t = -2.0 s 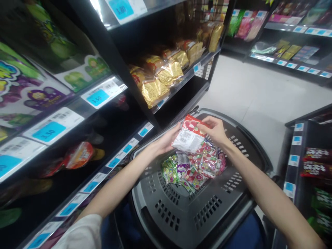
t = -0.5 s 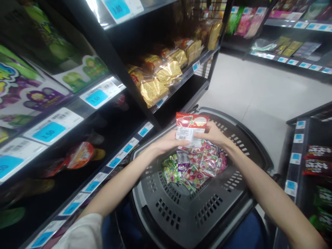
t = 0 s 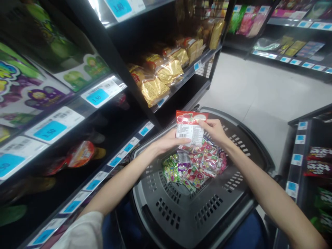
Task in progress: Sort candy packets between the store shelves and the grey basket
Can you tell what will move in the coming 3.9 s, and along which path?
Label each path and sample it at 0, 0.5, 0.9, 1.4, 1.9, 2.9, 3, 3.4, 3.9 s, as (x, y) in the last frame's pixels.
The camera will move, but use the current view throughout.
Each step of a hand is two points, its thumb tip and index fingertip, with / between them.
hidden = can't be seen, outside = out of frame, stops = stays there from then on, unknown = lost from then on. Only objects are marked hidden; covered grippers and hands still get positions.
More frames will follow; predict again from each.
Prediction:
red and white candy packet: (191, 128) (195, 123) (198, 126) (187, 136) (165, 177) (137, 169) (137, 167) (133, 166) (130, 174)
left hand: (191, 142)/(194, 132) (191, 140)/(189, 124) (191, 142)/(187, 125) (184, 149)/(181, 129) (153, 190)/(155, 171) (149, 180)/(155, 167) (146, 180)/(154, 166) (128, 180)/(139, 163) (123, 182)/(136, 164)
right hand: (198, 122)/(198, 129) (206, 115)/(201, 123) (213, 122)/(207, 129) (199, 127)/(203, 136) (172, 160)/(171, 159) (133, 176)/(137, 176) (143, 164)/(147, 162) (147, 165)/(150, 153) (146, 171)/(151, 160)

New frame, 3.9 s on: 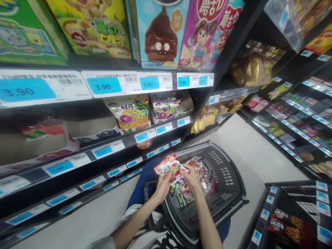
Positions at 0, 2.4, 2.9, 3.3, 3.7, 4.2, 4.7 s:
left hand: (172, 171)/(173, 164) outside outside outside outside (139, 190)/(136, 193) (183, 207)/(179, 211)

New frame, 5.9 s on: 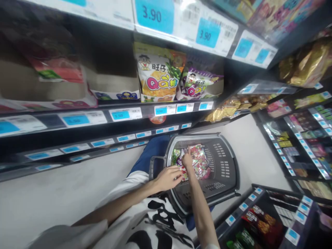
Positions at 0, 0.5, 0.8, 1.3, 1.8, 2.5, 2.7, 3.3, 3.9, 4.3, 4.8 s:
red and white candy packet: hidden hidden hidden (191, 159) (187, 156) (182, 160) (181, 160) (187, 155) stops
left hand: (182, 176)/(181, 180) (182, 176)/(182, 180) (183, 176)/(181, 180) (182, 173)/(181, 177) (180, 168)/(177, 156) (175, 161)/(175, 160) (176, 162)/(175, 159) (178, 165)/(178, 156) (177, 165)/(178, 157) (177, 165)/(179, 157) (177, 165)/(180, 161)
right hand: (185, 157)/(184, 155) (192, 156)/(189, 154) (192, 157)/(189, 154) (194, 148)/(195, 149) (195, 148)/(198, 151) (187, 158)/(186, 156) (183, 160)/(184, 160) (193, 148)/(192, 149) (191, 150)/(193, 143) (192, 147)/(193, 142) (192, 147)/(191, 142)

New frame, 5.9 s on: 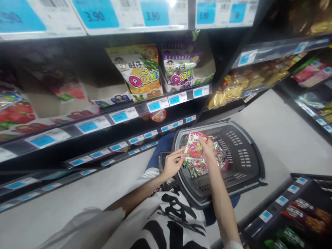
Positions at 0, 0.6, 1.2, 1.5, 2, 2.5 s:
red and white candy packet: (195, 145) (195, 146) (195, 155) (195, 156) (194, 155) (191, 143)
left hand: (185, 158)/(188, 156) (186, 158)/(185, 153) (192, 182)/(196, 185) (194, 184)/(196, 186) (191, 177)/(196, 182) (181, 154)/(179, 152)
right hand: (199, 138)/(198, 133) (199, 137)/(198, 134) (199, 135)/(194, 145) (199, 135)/(196, 147) (194, 136)/(191, 145) (201, 135)/(201, 137)

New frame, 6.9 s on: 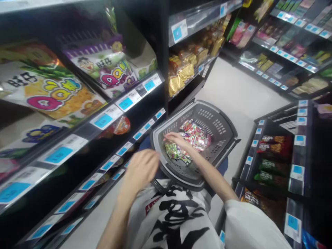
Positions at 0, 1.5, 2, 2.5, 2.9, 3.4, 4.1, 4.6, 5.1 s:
red and white candy packet: hidden (185, 131) (171, 131) (172, 135) (171, 136) (171, 135) (169, 134) (175, 139) (175, 138)
left hand: (164, 160)/(168, 157) (170, 146)/(174, 142) (173, 144)/(160, 130) unknown
right hand: (166, 137)/(165, 137) (184, 125)/(186, 127) (176, 126)/(177, 123) (174, 127)/(177, 127) (175, 126)/(176, 127) (176, 125)/(175, 126) (173, 125)/(176, 121) (184, 123)/(167, 125) (184, 122)/(168, 126)

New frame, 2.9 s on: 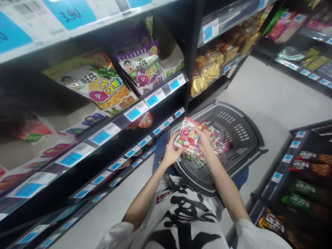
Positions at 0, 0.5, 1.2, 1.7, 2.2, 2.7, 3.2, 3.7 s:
red and white candy packet: (189, 136) (188, 135) (186, 134) (193, 139) (193, 138) (190, 139) (179, 139) (186, 138)
left hand: (187, 147)/(179, 132) (187, 147)/(179, 132) (183, 145)/(184, 139) (189, 157)/(195, 155) (189, 157)/(194, 156) (186, 155)/(195, 150) (179, 145)/(175, 137) (183, 148)/(176, 135)
right hand: (194, 126)/(194, 128) (195, 125)/(194, 127) (192, 126)/(195, 121) (203, 125)/(186, 125) (204, 124)/(187, 126) (202, 125)/(183, 128) (191, 135)/(186, 125) (191, 130)/(193, 126)

